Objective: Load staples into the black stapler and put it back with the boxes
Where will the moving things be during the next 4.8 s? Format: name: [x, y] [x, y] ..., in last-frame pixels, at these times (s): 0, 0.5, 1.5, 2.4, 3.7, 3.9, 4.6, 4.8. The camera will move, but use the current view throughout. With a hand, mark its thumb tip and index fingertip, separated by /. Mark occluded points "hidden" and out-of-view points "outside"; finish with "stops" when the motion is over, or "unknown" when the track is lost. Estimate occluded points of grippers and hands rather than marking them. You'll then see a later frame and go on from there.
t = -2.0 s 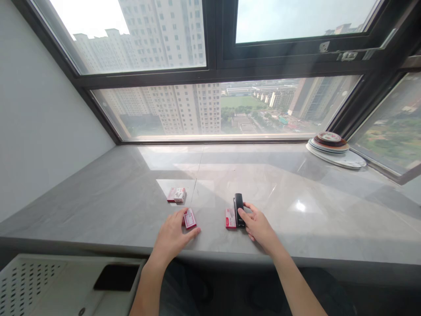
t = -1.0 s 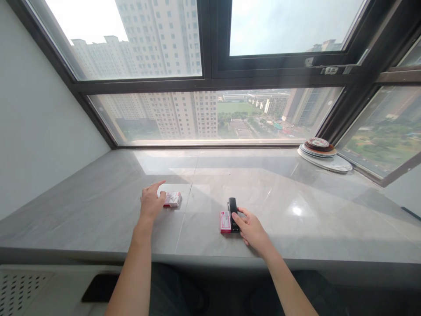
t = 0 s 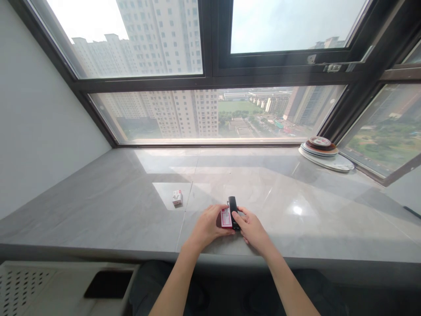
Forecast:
black stapler: [234, 212] [234, 214] [261, 208] [305, 203] stops
red staple box: [224, 227] [224, 227] [256, 224] [296, 217] stops
red staple box: [225, 221] [225, 221] [256, 220] [296, 213] stops
red staple box: [226, 217] [226, 218] [255, 213] [299, 208] stops
small white patterned box: [177, 197] [187, 198] [249, 198] [287, 196] stops
left hand: [237, 235]/[232, 208] [190, 193]/[189, 192] [252, 202]/[249, 196] [262, 206]/[262, 199] [226, 222]/[225, 206] stops
right hand: [234, 212]/[233, 209] [233, 234]/[240, 212] [262, 226]/[260, 219] [314, 216]/[317, 206] unknown

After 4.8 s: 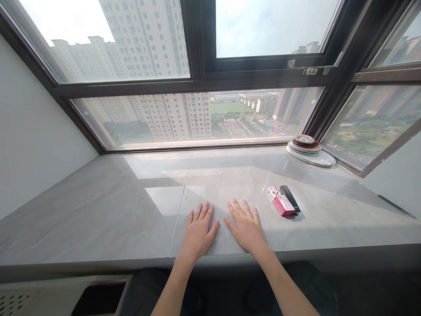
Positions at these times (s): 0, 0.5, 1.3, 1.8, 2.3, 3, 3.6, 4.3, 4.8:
black stapler: [290, 198] [290, 198] [284, 199] [228, 205] [243, 207] [243, 207] [243, 208] [213, 210] [230, 208]
red staple box: [283, 212] [283, 212] [278, 213] [221, 220] [220, 217] [218, 212] [219, 210] [217, 229] [222, 223]
red staple box: [283, 208] [283, 208] [278, 209] [221, 217] [207, 209] [191, 200] stops
red staple box: [285, 204] [285, 204] [279, 205] [220, 209] [219, 208] [183, 206] [177, 218] stops
small white patterned box: [274, 192] [274, 192] [270, 192] [219, 196] [216, 191] stops
left hand: [217, 222]/[215, 207] [217, 222]/[216, 207] [216, 221]/[215, 206] [217, 215]/[210, 202] [224, 212]/[216, 199] [187, 206]/[178, 197] [225, 210]/[221, 198] [219, 236]/[218, 215] [215, 232]/[216, 221]

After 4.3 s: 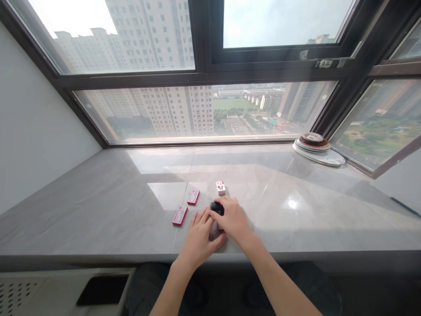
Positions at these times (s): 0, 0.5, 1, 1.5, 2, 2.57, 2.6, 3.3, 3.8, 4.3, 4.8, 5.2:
black stapler: [218, 208] [235, 207] [237, 206] [237, 206] [237, 203] [235, 205] [235, 205] [235, 206] [220, 205] [218, 205] [221, 204] [240, 209]
red staple box: [221, 227] [226, 222] [224, 223] [221, 224] [217, 223] [218, 224] [219, 223] [225, 221] [225, 221] [193, 219] [197, 210] hidden
red staple box: [193, 197] [193, 197] [193, 197] [193, 197] [193, 197] [193, 197] [193, 197] [193, 197] [193, 197] [193, 197] [195, 197] [207, 189]
left hand: [223, 234]/[222, 213] [219, 230]/[221, 219] [220, 232]/[220, 221] [217, 232]/[219, 219] [216, 230]/[218, 216] [215, 230]/[216, 219] [215, 230]/[216, 219] [221, 221]/[221, 213] [222, 220]/[222, 214] [196, 218]/[193, 217] [200, 211]/[196, 192] [221, 200]/[219, 185]
right hand: [214, 210]/[214, 203] [263, 200]/[257, 203] [230, 219]/[234, 226] [224, 211]/[223, 211] [214, 207]/[214, 209] [224, 224]/[223, 226] [225, 223]/[225, 225] [255, 211]/[257, 206] [219, 207]/[223, 203] [220, 207]/[222, 204] [223, 207]/[220, 197] [237, 203]/[237, 206]

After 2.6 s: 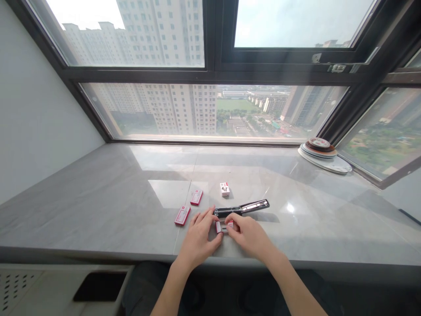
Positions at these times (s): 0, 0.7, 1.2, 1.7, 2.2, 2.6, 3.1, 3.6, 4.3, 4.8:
black stapler: [241, 209] [241, 209] [226, 207] [224, 207] [226, 207] [245, 213] [228, 213] [179, 204] stops
red staple box: [224, 226] [231, 225] [231, 225] [197, 220] [202, 212] hidden hidden hidden hidden hidden
red staple box: [196, 197] [196, 197] [196, 197] [196, 197] [199, 197] [212, 190] [210, 198] hidden hidden hidden
small white patterned box: [224, 189] [224, 189] [224, 189] [224, 189] [224, 189] [224, 189] [220, 200] [173, 195] stops
left hand: [220, 233]/[221, 222] [226, 224]/[226, 216] [227, 223]/[227, 216] [200, 220]/[198, 218] [205, 213]/[201, 193] [226, 203]/[225, 187] [219, 214]/[223, 201] [171, 206]/[178, 196] [168, 205]/[173, 192] [168, 204]/[175, 194]
right hand: [231, 227]/[230, 228] [262, 215]/[263, 211] [225, 210]/[229, 206] [226, 210]/[227, 206] [229, 210]/[225, 199] [242, 206]/[242, 209] [229, 211]/[224, 207] [179, 205]/[180, 200] [191, 208]/[186, 202] [182, 215]/[179, 208]

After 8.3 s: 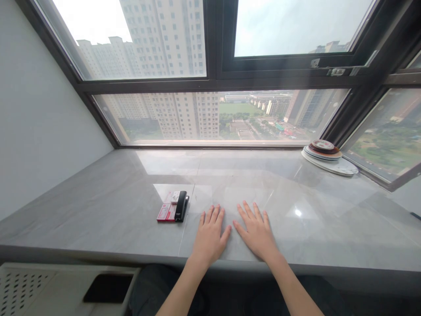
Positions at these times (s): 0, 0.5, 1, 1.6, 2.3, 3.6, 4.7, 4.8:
black stapler: [182, 206] [182, 206] [182, 206] [181, 203] [225, 206] [240, 204] stops
red staple box: [172, 212] [172, 212] [172, 212] [172, 212] [172, 212] [230, 227] [239, 225] [240, 224]
left hand: [230, 226]/[227, 209] [229, 226]/[227, 210] [229, 227]/[227, 211] [223, 232]/[227, 218] [229, 229]/[230, 212] [227, 234]/[230, 223] [228, 233]/[230, 221] [227, 227]/[227, 218]

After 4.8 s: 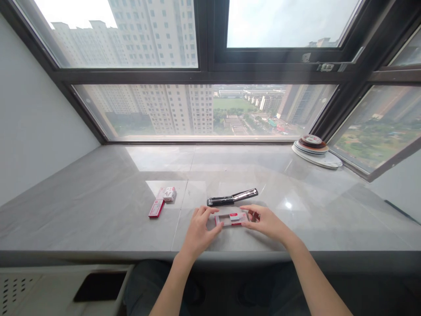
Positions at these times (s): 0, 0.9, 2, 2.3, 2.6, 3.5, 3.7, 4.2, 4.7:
black stapler: [232, 197] [235, 201] [236, 205] [230, 204] [219, 205] [229, 211] stops
red staple box: [232, 218] [223, 225] [223, 225] [223, 225] [223, 225] [221, 220] stops
red staple box: [156, 208] [156, 208] [156, 208] [156, 208] [156, 208] [156, 208] [156, 208] [158, 207] [196, 217]
left hand: [219, 221]/[219, 213] [216, 211]/[215, 206] [217, 212]/[216, 207] [217, 213]/[217, 207] [217, 213]/[215, 209] [221, 229]/[228, 210] [221, 229]/[229, 209] [164, 210]/[154, 202] [198, 226]/[199, 210]
right hand: [245, 221]/[241, 211] [225, 209]/[221, 209] [247, 207]/[247, 210] [241, 195]/[241, 192] [222, 208]/[222, 203] [230, 207]/[229, 205] [231, 207]/[229, 205] [232, 206]/[230, 209] [230, 208]/[231, 211]

